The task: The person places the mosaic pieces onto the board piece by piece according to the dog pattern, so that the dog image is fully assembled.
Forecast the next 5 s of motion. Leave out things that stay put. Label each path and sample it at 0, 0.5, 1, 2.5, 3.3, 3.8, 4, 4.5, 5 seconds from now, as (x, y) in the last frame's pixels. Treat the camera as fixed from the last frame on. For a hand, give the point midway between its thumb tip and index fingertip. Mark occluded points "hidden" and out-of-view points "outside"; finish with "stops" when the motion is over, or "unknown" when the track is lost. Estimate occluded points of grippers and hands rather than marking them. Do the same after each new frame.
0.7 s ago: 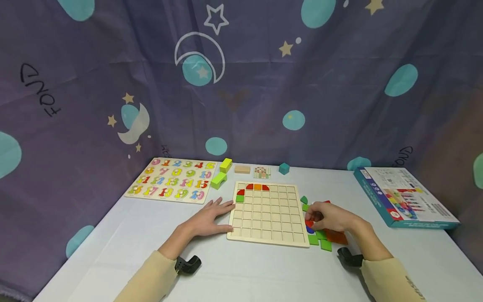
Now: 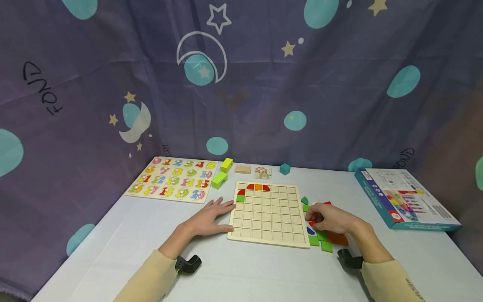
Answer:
red quarter-circle mosaic piece: (312, 223) (313, 223) (312, 220) (289, 206) (255, 205) (245, 206) (242, 206) (238, 206) (238, 206)
right hand: (316, 227) (317, 228) (314, 223) (291, 209) (262, 204) (251, 203) (248, 203) (245, 204) (245, 206)

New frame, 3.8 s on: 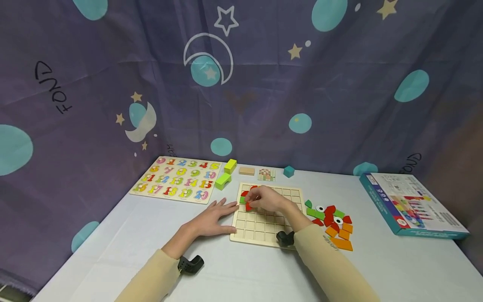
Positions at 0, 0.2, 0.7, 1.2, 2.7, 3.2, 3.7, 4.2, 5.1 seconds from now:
white eye mosaic piece: (320, 209) (320, 209) (320, 209) (320, 209) (320, 209) (320, 209) (321, 208) (301, 199) (256, 192)
right hand: (254, 205) (252, 205) (249, 206) (249, 208) (307, 197) (326, 209) (326, 210) (307, 198) (263, 192)

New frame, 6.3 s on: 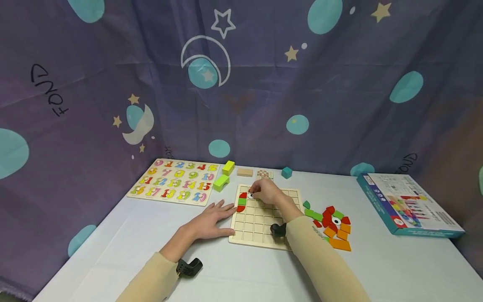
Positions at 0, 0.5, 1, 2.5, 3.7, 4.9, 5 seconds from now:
white eye mosaic piece: (336, 221) (336, 221) (336, 221) (336, 221) (311, 208) (268, 197) (268, 196)
right hand: (258, 196) (272, 193) (297, 197) (341, 222) (316, 209) (275, 196) (275, 196)

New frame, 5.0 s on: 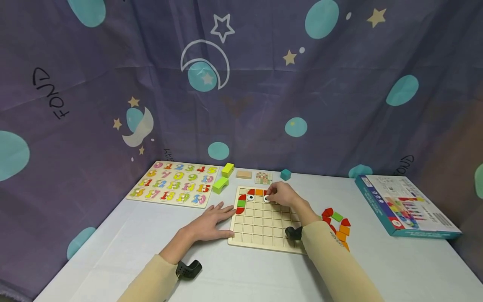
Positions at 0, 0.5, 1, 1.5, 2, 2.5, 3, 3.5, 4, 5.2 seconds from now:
red triangle mosaic piece: (325, 214) (325, 214) (325, 214) (325, 214) (325, 214) (325, 214) (325, 214) (324, 213) (319, 209) (266, 196)
right hand: (274, 198) (275, 199) (275, 199) (287, 197) (312, 203) (328, 211) (333, 214) (331, 214) (324, 210) (272, 196)

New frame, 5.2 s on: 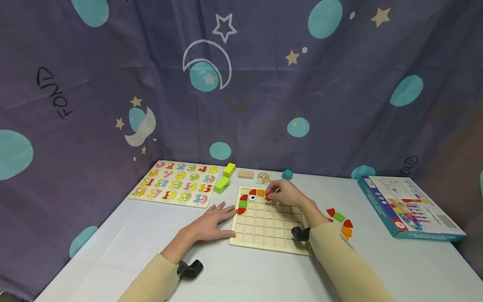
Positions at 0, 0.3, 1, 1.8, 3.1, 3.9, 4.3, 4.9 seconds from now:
right hand: (274, 196) (269, 197) (265, 199) (279, 195) (333, 207) (340, 213) (336, 213) (330, 209)

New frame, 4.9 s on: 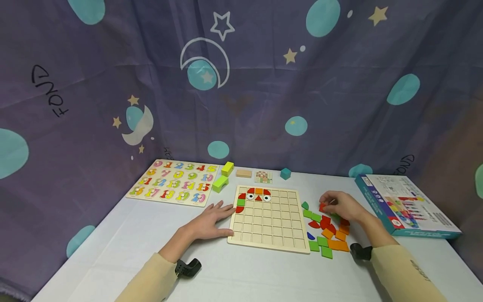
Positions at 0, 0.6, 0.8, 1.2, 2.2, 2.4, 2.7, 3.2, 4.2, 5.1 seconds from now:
red quarter-circle mosaic piece: (322, 206) (297, 201) (290, 200) (273, 201) (266, 204) stops
right hand: (328, 208) (304, 199) (296, 199) (279, 199) (272, 204) (272, 204) (273, 206) (279, 204) (321, 212) (332, 220)

